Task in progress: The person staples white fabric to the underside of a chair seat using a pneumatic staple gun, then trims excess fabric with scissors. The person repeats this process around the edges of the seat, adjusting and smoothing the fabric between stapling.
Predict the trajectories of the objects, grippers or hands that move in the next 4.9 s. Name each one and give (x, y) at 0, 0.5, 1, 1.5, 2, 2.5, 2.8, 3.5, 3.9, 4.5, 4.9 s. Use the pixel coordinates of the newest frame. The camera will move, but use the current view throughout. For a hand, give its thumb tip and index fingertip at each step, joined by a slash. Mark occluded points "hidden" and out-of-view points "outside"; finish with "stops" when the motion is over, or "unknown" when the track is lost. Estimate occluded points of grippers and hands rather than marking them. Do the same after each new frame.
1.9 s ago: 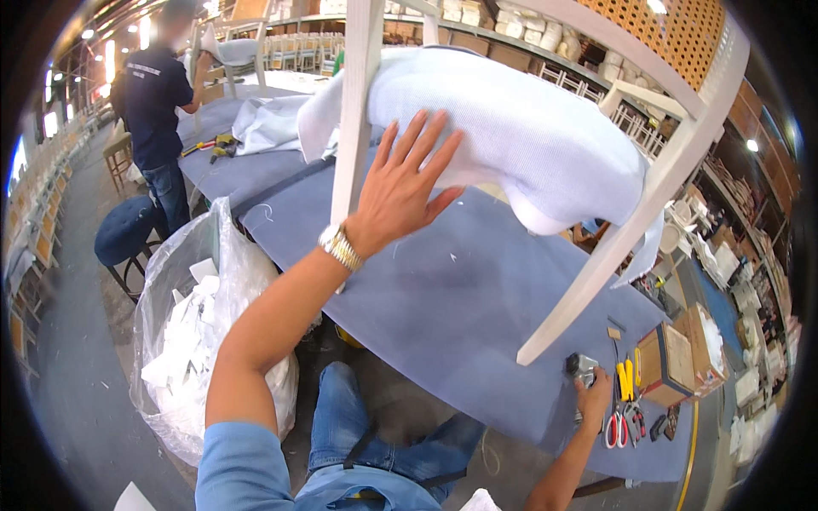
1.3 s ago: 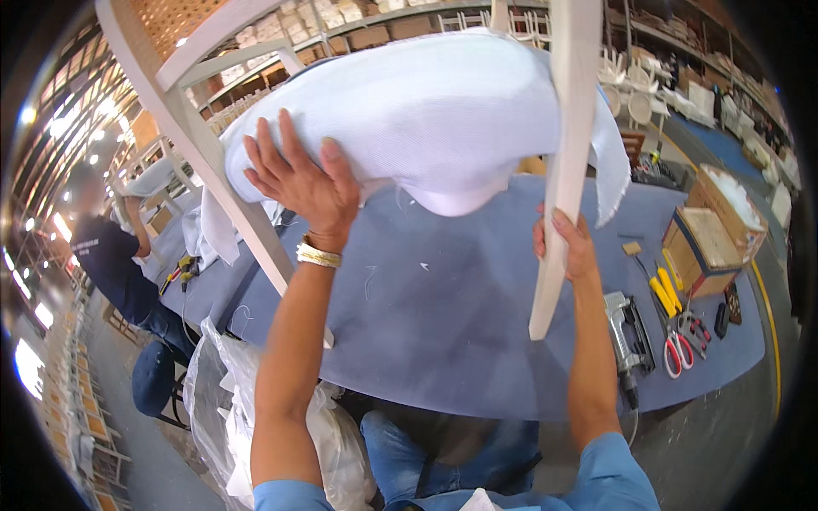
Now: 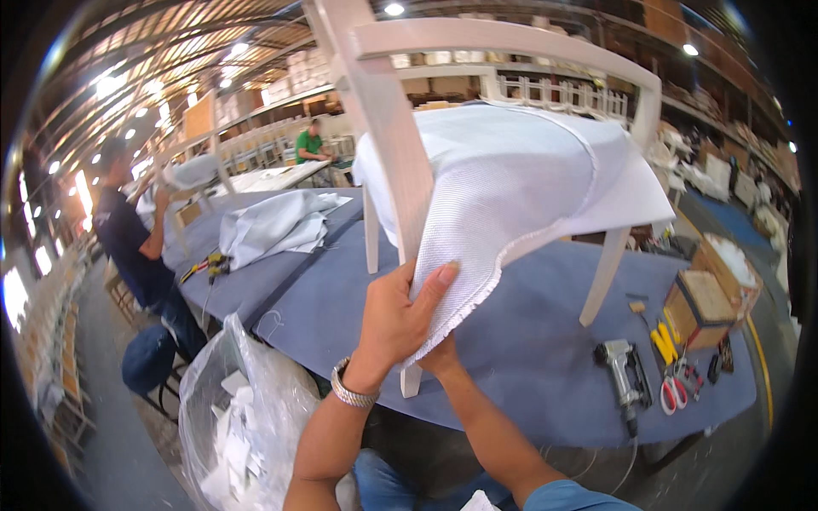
wooden chair with white fabric seat: (498, 172) (497, 179) (543, 194) (525, 186) (496, 191) (531, 192) (539, 191) (541, 186) (532, 181) (520, 181) (526, 171)
scissors with red and white handles: (671, 386) (671, 386) (672, 396) (686, 413) (537, 410) (534, 402) (520, 394) (526, 374) (527, 357) (555, 347) (576, 329)
left hand: (449, 265)/(446, 271) (339, 283)/(332, 276) (464, 303)/(455, 294) (433, 298)/(438, 283) (514, 293)/(498, 285) (503, 310)/(500, 303) (494, 314)/(489, 307) (484, 329)/(485, 324) (492, 324)/(495, 313) (542, 316)/(541, 280) (550, 305)/(554, 284)
right hand: (393, 323)/(406, 291) (445, 395)/(444, 365) (671, 409)/(680, 395) (675, 427)/(694, 395) (539, 421)/(527, 380) (506, 410)/(504, 375) (484, 401)/(491, 366) (483, 387)/(504, 352) (482, 369)/(513, 338) (532, 338)/(567, 306) (550, 315)/(575, 298)

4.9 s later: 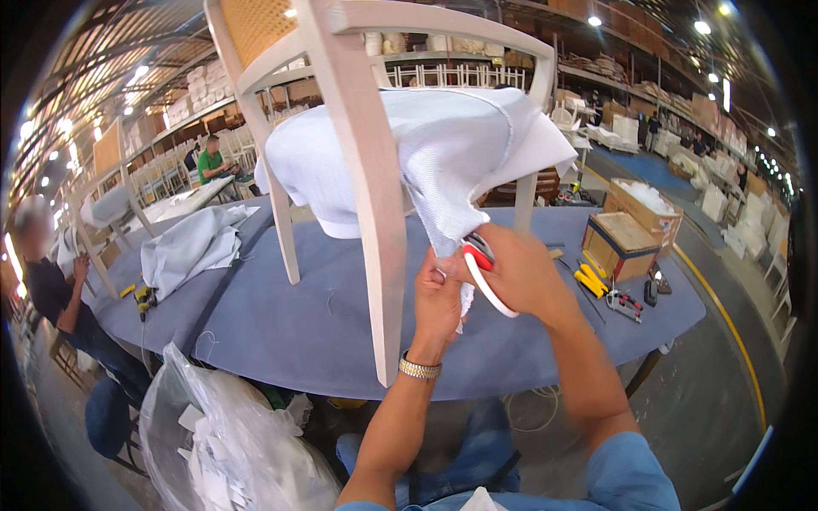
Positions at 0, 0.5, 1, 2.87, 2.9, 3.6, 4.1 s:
wooden chair with white fabric seat: (415, 147) (422, 149) (423, 154) (408, 166) (408, 166) (372, 171) (372, 156)
scissors with red and white handles: (479, 259) (492, 241) (488, 223) (604, 313) stops
left hand: (456, 255)/(456, 238) (463, 250)/(465, 242) (480, 244)/(476, 225) (298, 384)/(257, 362) (336, 358)/(289, 333) (258, 322)/(236, 301) (289, 201)/(268, 206)
right hand: (457, 261)/(478, 243) (459, 242)/(485, 232) (446, 228)/(503, 226) (534, 263)/(522, 256) (513, 261)/(498, 253) (288, 260)/(281, 241) (362, 296)/(345, 286)

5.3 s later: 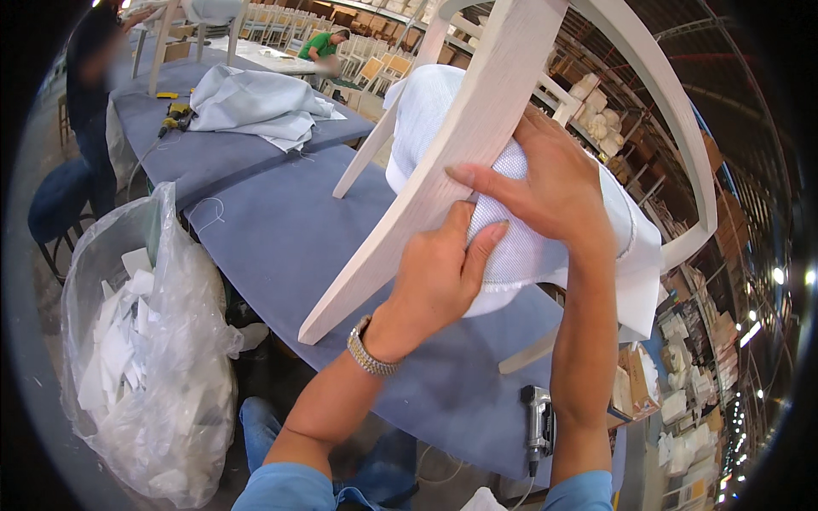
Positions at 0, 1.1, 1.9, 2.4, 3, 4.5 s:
wooden chair with white fabric seat: (518, 192) (513, 184) (504, 190) (503, 172) (499, 172) (535, 194)
left hand: (497, 229)/(481, 221) (490, 229)/(486, 237) (484, 247)/(479, 254) (459, 243)/(478, 241) (480, 225)/(473, 200) (414, 198)/(432, 178)
right hand: (464, 169)/(497, 112) (499, 193)/(499, 107) (474, 198)/(486, 113) (473, 221)/(497, 106) (480, 234)/(506, 112) (559, 420)/(548, 417)

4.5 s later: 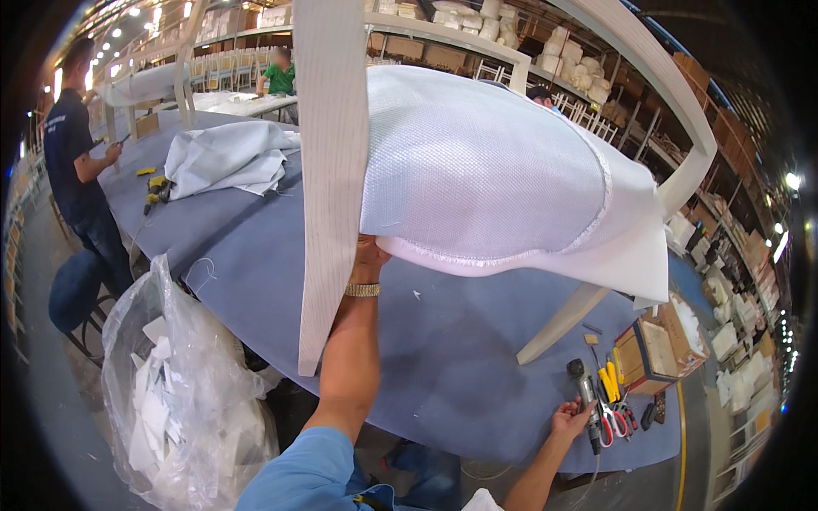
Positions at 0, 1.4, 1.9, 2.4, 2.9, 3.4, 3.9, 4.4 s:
wooden chair with white fabric seat: (486, 172) (462, 167) (469, 158) (478, 173) (484, 182) (483, 173) (460, 161) (455, 162)
silver pneumatic staple gun: (585, 393) (415, 324) (429, 320) (487, 363) (438, 318) (438, 314) (458, 333) (540, 394)
left hand: (361, 216)/(376, 190) (357, 217)/(367, 196) (361, 217)/(369, 198) (396, 322)/(402, 312) (327, 188)/(304, 164) (330, 194)/(312, 166) (355, 198)/(299, 143) (396, 221)/(302, 142)
right hand: (596, 399)/(584, 398) (381, 306)/(370, 314) (382, 300)/(388, 288) (426, 352)/(443, 329) (370, 320)/(376, 287) (366, 311)/(374, 280) (421, 318)/(436, 287) (551, 389)/(545, 381)

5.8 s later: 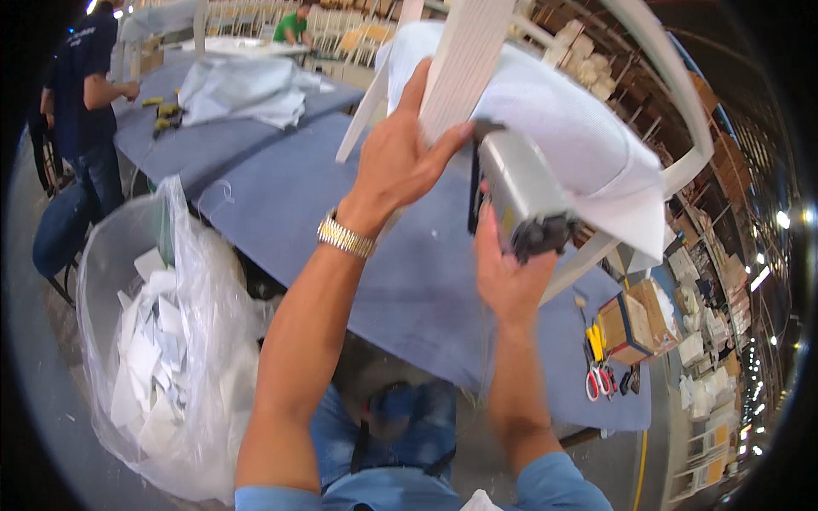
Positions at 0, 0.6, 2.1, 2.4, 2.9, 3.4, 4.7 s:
wooden chair with white fabric seat: (537, 115) (541, 132) (512, 136) (513, 128) (533, 166) (514, 135) (569, 149)
silver pneumatic staple gun: (518, 192) (522, 186) (566, 357) stops
left hand: (472, 132)/(421, 65) (459, 130)/(423, 66) (358, 341)/(318, 275) (479, 270)/(452, 253) (537, 305)/(530, 272) (356, 169)/(343, 172) (528, 289)/(528, 276)
right hand: (479, 219)/(493, 204) (477, 218)/(493, 204) (513, 270)/(550, 259) (508, 268)/(520, 260) (551, 316)/(540, 296) (525, 288)/(533, 290) (581, 300)/(604, 275)

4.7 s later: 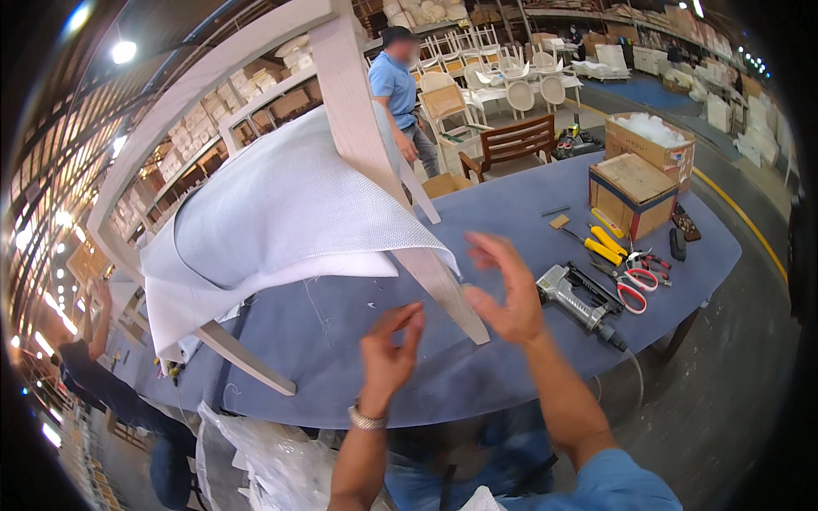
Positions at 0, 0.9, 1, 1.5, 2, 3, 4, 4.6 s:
wooden chair with white fabric seat: (288, 211) (289, 201) (290, 205) (329, 208) (284, 220) (292, 206) (274, 213) (267, 220)
scissors with red and white handles: (629, 284) (629, 284) (629, 284) (624, 280) (647, 273) (455, 359) (417, 335) (394, 313)
left hand: (418, 319)/(414, 305) (318, 139)/(323, 130) (308, 146)/(305, 127) (307, 205)/(295, 171) (292, 272)/(334, 235) (377, 242)/(375, 239) (371, 267)/(364, 264) (355, 263)/(351, 270)
right hand: (470, 289)/(475, 236) (376, 272)/(360, 223) (393, 267)/(371, 233) (628, 289)/(632, 268) (649, 284)/(655, 263) (441, 368)/(425, 345) (401, 317)/(386, 330) (372, 283)/(367, 311)

